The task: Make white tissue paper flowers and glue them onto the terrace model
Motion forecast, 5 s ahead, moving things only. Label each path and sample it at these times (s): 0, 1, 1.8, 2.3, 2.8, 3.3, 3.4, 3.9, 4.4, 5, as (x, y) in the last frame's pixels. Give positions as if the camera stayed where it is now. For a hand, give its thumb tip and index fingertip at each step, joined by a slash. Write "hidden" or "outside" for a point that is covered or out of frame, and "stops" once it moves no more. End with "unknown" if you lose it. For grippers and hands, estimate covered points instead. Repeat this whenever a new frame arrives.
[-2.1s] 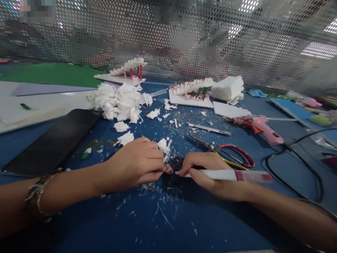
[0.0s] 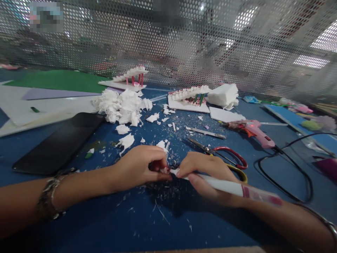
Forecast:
white marker pen with red end: (226, 186) (229, 188) (235, 189) (223, 192) (226, 194) (233, 194) (226, 200) (225, 205) (229, 195) (233, 185)
small red-tipped tissue flower: (165, 170) (166, 171) (166, 173) (166, 171) (166, 171) (167, 171) (166, 174) (167, 173) (169, 169) (169, 161)
left hand: (169, 177)/(161, 175) (171, 179)/(161, 179) (172, 180)/(161, 179) (165, 172)/(159, 174) (165, 174)/(160, 175) (167, 173)/(158, 177) (166, 175)/(160, 177) (164, 177)/(159, 177) (171, 175)/(166, 175) (171, 164)/(173, 168)
right hand: (189, 176)/(177, 181) (192, 177)/(178, 182) (195, 176)/(179, 182) (189, 177)/(176, 181) (190, 177)/(176, 184) (192, 178)/(178, 184) (190, 182)/(176, 187) (186, 182)/(173, 189) (189, 175)/(177, 180) (194, 169)/(182, 173)

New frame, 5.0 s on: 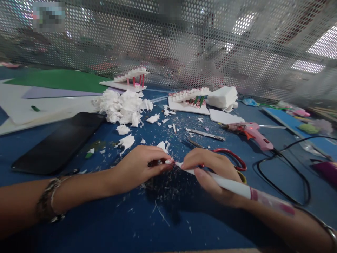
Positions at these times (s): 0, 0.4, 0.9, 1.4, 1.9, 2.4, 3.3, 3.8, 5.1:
white marker pen with red end: (233, 186) (236, 188) (254, 182) (198, 180) stops
small red-tipped tissue flower: (170, 162) (170, 163) (169, 162) (170, 162) (177, 169) (185, 165) (176, 157) (175, 155) (172, 123)
white terrace model with green pillars: (189, 101) (189, 101) (189, 101) (189, 101) (189, 101) (189, 101) (191, 99) (183, 104) (181, 109)
left hand: (171, 164)/(173, 169) (171, 166)/(174, 170) (169, 164)/(173, 165) (173, 166)/(175, 166) (180, 171)/(183, 178) (191, 168)/(185, 168) (182, 159)/(178, 159) (180, 153)/(179, 157) (175, 124)/(175, 121)
right hand: (194, 170)/(182, 173) (198, 170)/(184, 173) (209, 162)/(195, 163) (193, 159)/(179, 150) (181, 174)/(176, 170) (202, 148)/(191, 129) (199, 97)/(200, 91) (195, 96)/(194, 89) (258, 138)/(267, 147)

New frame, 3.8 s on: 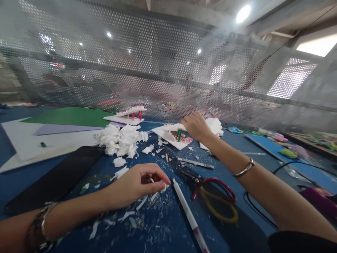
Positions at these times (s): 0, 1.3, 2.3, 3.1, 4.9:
small red-tipped tissue flower: (165, 186) (163, 155) (175, 152) (178, 155) (182, 144)
pink hot glue gun: hidden (237, 159) (220, 146) (220, 147) hidden
left hand: (169, 185)/(169, 188) (165, 157)/(165, 154) (171, 153)/(173, 151) (177, 157)/(177, 153) (182, 147)/(183, 146)
right hand: (183, 129)/(182, 124) (242, 165)/(252, 175) (217, 163)/(224, 160) (221, 164)/(222, 151) unknown

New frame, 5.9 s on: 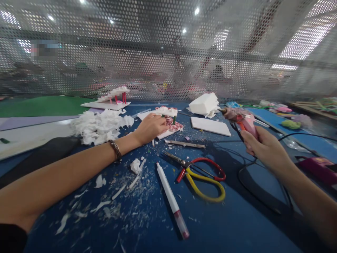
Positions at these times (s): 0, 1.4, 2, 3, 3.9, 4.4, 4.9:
pink hot glue gun: (243, 119) (240, 122) (242, 123) (239, 125) stops
right hand: (239, 132)/(249, 140) (236, 133)/(247, 141) (236, 133)/(249, 141) (235, 135)/(247, 142) stops

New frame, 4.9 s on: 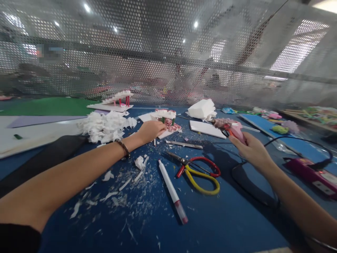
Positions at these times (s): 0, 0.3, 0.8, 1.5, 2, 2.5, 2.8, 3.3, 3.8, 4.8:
pink hot glue gun: (232, 129) (232, 132) (238, 138) (248, 150) stops
torn piece of white tissue: hidden (95, 158) (98, 155) (107, 149) (130, 143) (141, 133) (141, 127) (140, 137) (137, 126) (138, 144)
left hand: (166, 134)/(167, 128) (147, 124)/(149, 120) (96, 157)/(105, 150) (109, 143)/(121, 150) (133, 138)/(136, 147) (144, 144)/(148, 143) (141, 133)/(145, 129) (142, 131)/(150, 126) (143, 129)/(142, 139) (142, 145)/(137, 148)

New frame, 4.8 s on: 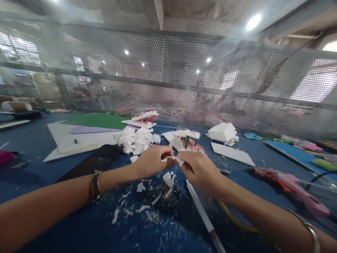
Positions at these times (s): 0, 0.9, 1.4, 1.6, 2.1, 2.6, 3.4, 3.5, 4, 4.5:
torn piece of white tissue: (174, 160) (173, 142) (169, 156) (155, 167) hidden hidden hidden hidden hidden hidden
long strip of white tissue: hidden hidden hidden hidden hidden hidden (139, 133) (139, 132) (130, 131) (133, 130)
left hand: (176, 161)/(171, 164) (151, 139)/(148, 144) (165, 152)/(177, 143) (173, 165)/(177, 170) (136, 129)/(138, 119) (141, 133)/(143, 128) (135, 128)/(141, 133) (132, 127)/(142, 130) (136, 121)/(133, 125) (136, 118)/(147, 114)
right hand: (180, 162)/(186, 171) (192, 144)/(201, 154) (185, 151)/(192, 160) (183, 151)/(190, 162) (189, 149)/(191, 155) (188, 150)/(192, 158) (190, 156)/(196, 164) (190, 157)/(194, 165) stops

